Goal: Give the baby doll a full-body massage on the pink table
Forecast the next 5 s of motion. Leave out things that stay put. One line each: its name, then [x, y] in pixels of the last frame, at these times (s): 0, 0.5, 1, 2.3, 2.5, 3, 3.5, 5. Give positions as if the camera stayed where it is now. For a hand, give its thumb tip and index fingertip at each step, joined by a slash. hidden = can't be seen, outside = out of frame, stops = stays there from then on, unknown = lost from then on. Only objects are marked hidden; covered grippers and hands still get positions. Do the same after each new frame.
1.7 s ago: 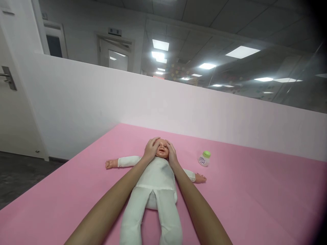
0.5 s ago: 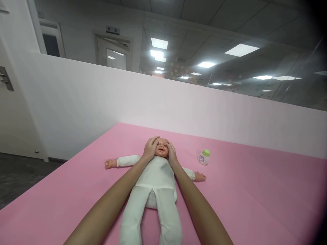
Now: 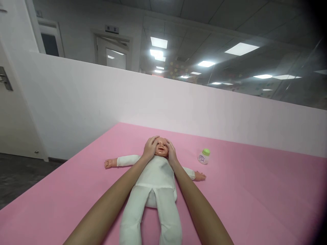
right hand: [166, 143]/[165, 139] [166, 142]/[165, 139] [166, 142]/[164, 138] [162, 152]/[167, 140] stops

